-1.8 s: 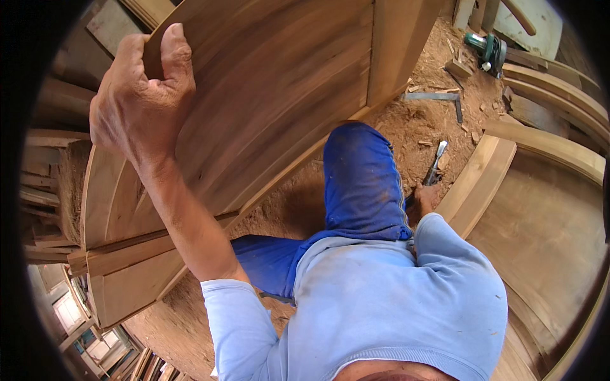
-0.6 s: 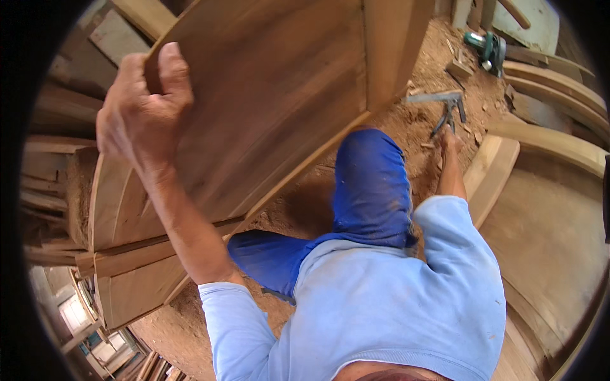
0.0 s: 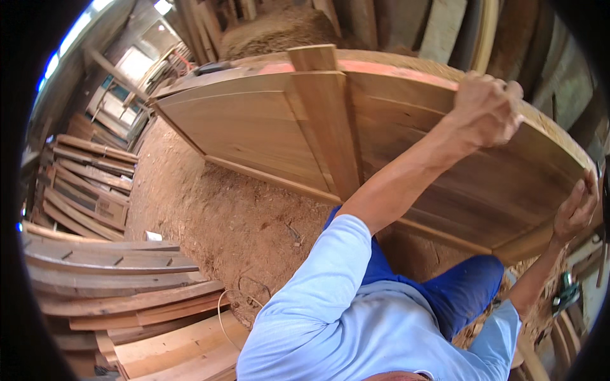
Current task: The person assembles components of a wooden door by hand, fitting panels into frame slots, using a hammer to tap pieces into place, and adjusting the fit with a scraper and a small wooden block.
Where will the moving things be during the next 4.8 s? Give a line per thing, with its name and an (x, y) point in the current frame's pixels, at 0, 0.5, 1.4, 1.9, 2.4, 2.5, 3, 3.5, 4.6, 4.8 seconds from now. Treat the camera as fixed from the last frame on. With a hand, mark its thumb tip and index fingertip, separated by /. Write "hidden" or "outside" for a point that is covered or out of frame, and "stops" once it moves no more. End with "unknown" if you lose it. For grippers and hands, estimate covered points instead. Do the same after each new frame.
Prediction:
wooden panelled door assembly: (357, 143) (359, 137) (376, 134) (354, 138) stops
left hand: (515, 109)/(504, 93) (424, 72)/(413, 72) (407, 104)/(399, 103) (402, 166)/(398, 163) (406, 245)/(411, 257) (447, 279)/(447, 288) (515, 230)/(489, 246) (472, 85)/(445, 74) unknown
right hand: (581, 176)/(588, 166) (545, 112)/(545, 107) (526, 141)/(526, 138) (495, 264)/(494, 269) (477, 326)/(478, 330) (486, 290)/(486, 293) (523, 198)/(519, 195) (524, 118)/(520, 121) unknown

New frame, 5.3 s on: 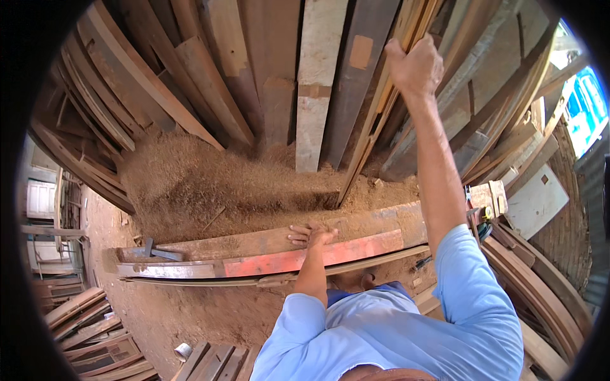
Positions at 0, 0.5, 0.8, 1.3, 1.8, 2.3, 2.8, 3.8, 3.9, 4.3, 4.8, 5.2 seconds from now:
long wooden door stile with mortises: (410, 38) (509, 196) (287, 188) (216, 310) outside outside (171, 353) (179, 327) (186, 317) (252, 294) (273, 283) (272, 283)
left hand: (337, 231)/(307, 220) (371, 163)/(342, 126) (333, 203)/(329, 191) (307, 242)/(284, 214) (174, 369)/(144, 321) (159, 345)/(148, 320) (198, 301)/(201, 279) (199, 286)/(204, 264) (201, 281)/(211, 262) (228, 286)/(201, 280) (251, 280)/(245, 265) (251, 284)/(245, 269)
right hand: (393, 42)/(422, 37) (375, 151)/(397, 105) (362, 187)/(360, 151) (342, 207)/(333, 194) (317, 256)/(312, 244) (327, 286)/(316, 264) (328, 300)/(326, 281) (312, 287)/(315, 271) (314, 283)/(317, 266) (309, 270)/(308, 259) (306, 272)/(301, 265) (306, 274)/(303, 268)

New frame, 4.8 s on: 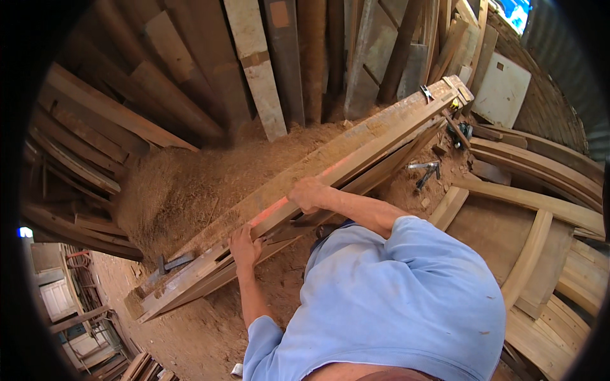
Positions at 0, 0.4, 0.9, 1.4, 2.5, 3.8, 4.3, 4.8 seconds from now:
long wooden door stile with mortises: (276, 217) (276, 219) (281, 223) (286, 219) (381, 161) (378, 161) (354, 170) (283, 250)
left hand: (260, 240)/(250, 226) (262, 243)/(251, 230) (270, 242)/(260, 227) (281, 233)/(271, 221) (350, 185)/(340, 168) (347, 190)/(338, 176) (353, 189)/(344, 172) (371, 168)/(359, 156)
right hand: (306, 205)/(300, 202) (308, 208)/(303, 205) (309, 211)/(304, 207) (310, 206)/(305, 191) (441, 122)/(435, 116) (439, 116)/(435, 118) (425, 104)/(425, 102) (364, 132)/(361, 125)

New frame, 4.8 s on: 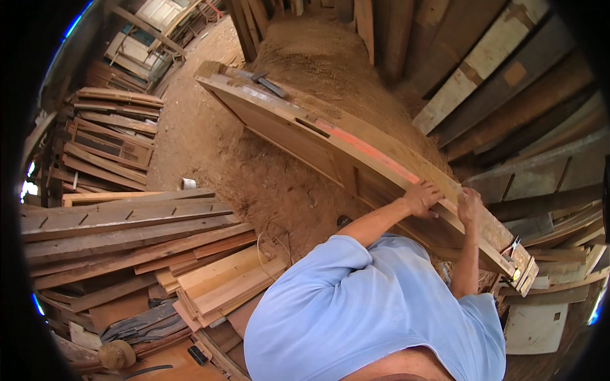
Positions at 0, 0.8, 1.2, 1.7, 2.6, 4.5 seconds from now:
long wooden door stile with mortises: (343, 148) (349, 137) stops
heavy dark square-headed hammer: (267, 85) (267, 85) (267, 85) (267, 85) (268, 81) (198, 110)
left hand: (434, 214)/(441, 198) (283, 253)/(285, 258) (310, 259)/(311, 265) (274, 220)/(277, 222) (239, 177)/(241, 182) (213, 85)/(219, 79)
right hand: (462, 196)/(466, 192) (361, 159)/(379, 149) (362, 141)/(371, 143) (305, 97)/(314, 94) (279, 86)/(283, 88) (198, 109)/(197, 110)

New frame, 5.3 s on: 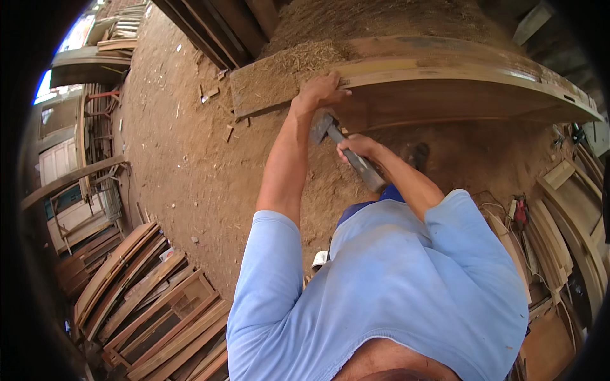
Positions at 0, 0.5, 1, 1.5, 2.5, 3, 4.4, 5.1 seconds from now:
wooden panelled door assembly: (486, 103) (486, 103) (486, 103) (486, 103) (486, 103) (552, 113) (553, 111) (541, 105)
long wooden door stile with mortises: (505, 81) (505, 81) (505, 81) (505, 81) (505, 81) (578, 111) (578, 104) (562, 93)
heavy dark square-headed hammer: (343, 146) (449, 155) (544, 102) (510, 82) (518, 87) (524, 138) (576, 102) (578, 104)
left hand: (349, 93)/(335, 78) (369, 84)/(361, 61) (403, 87)/(395, 68) (395, 87)/(390, 67) (443, 87)/(433, 66) (525, 71)/(518, 55) (538, 95)/(539, 82) (527, 91)/(524, 75)
right hand: (338, 148)/(340, 154) (444, 157)/(442, 162) (529, 99)/(529, 96) (506, 112)/(513, 102) (513, 113)/(518, 107) (522, 149)/(521, 151) (574, 116)/(573, 115) (577, 121)/(577, 117)

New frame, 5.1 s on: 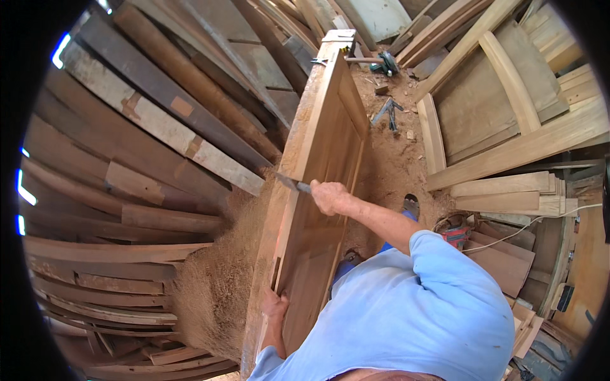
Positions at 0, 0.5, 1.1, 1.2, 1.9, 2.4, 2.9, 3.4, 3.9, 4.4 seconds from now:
wooden panelled door assembly: (315, 233) (326, 225) (332, 200) (333, 189) (333, 146) (342, 128) (353, 135) (354, 138) (349, 147) (349, 137)
long wooden door stile with mortises: (284, 238) (292, 216) (300, 184) (299, 173) (317, 115) (333, 108) (331, 118) (355, 101) (351, 108) (356, 101)
heavy dark square-headed hammer: (301, 187) (384, 166) (424, 115) (414, 113) (389, 130) (381, 127) (379, 128) (378, 118) (366, 113) (373, 87)
left hand: (285, 292)/(270, 288) (299, 214)/(273, 211) (317, 150)/(300, 151) (319, 148)/(302, 151) (318, 148)/(299, 155) (310, 135)/(292, 147) (302, 137)/(285, 147) (325, 100)/(324, 72) (325, 95)/(330, 68) (328, 96)/(331, 71)
right hand: (325, 201)/(322, 191) (389, 176)/(398, 181) (420, 120)/(424, 124) (408, 117)/(413, 121) (381, 129)/(385, 132) (371, 123)/(375, 126) (368, 124)/(372, 127) (373, 119)/(374, 120) (364, 118)/(361, 116) (372, 90)/(367, 92)

